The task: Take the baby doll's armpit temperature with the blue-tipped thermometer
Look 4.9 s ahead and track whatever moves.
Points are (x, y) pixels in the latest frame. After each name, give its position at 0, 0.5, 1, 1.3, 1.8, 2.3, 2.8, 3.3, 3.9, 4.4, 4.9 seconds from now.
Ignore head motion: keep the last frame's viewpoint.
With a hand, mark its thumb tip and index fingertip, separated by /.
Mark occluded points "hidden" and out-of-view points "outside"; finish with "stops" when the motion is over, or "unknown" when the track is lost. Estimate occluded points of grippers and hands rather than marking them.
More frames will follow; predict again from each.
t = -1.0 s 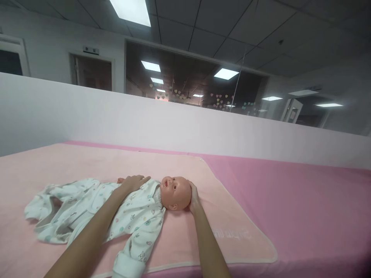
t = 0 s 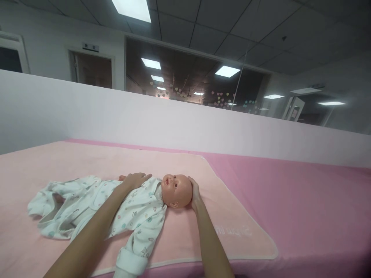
right hand: (188, 175)/(175, 178) (202, 179)/(196, 178) (188, 176)/(178, 178) (188, 175)/(175, 177) (187, 175)/(176, 177) (187, 175)/(175, 177) (187, 175)/(175, 177) (203, 177)/(194, 175) (188, 175)/(175, 178) (202, 178)/(195, 176) (187, 176)/(176, 178)

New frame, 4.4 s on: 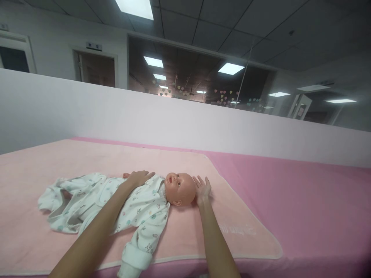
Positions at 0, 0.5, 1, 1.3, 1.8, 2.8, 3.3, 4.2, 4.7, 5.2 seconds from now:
blue-tipped thermometer: hidden hidden hidden hidden hidden hidden hidden (162, 165) (160, 173) (190, 220)
left hand: (150, 180)/(155, 175) (150, 181)/(155, 175) (150, 182)/(155, 175) (150, 181)/(155, 175) (151, 180)/(155, 175) (156, 191)/(160, 186) (147, 170)/(150, 167) (152, 180)/(155, 179) (146, 170)/(145, 175) (155, 185)/(159, 184)
right hand: (205, 177)/(198, 175) (191, 174)/(180, 176) (192, 174)/(179, 176) (191, 174)/(179, 175) (199, 176)/(193, 175) (190, 174)/(179, 176) (163, 184)/(162, 189) (181, 166)/(177, 168) (179, 173)/(175, 174) (208, 222)/(207, 218)

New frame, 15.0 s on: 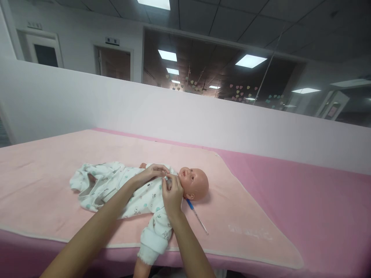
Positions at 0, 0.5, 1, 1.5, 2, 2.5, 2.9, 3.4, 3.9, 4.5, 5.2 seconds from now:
left hand: (166, 175)/(170, 173) (167, 175)/(171, 173) (148, 191)/(154, 184) (151, 188)/(155, 183) (150, 190)/(154, 185) (151, 188)/(154, 182) (150, 185)/(155, 182) stops
right hand: (166, 178)/(165, 175) (166, 178)/(165, 175) (168, 179)/(164, 173) (159, 182)/(153, 177) (160, 184)/(156, 183) (158, 183)/(155, 182) stops

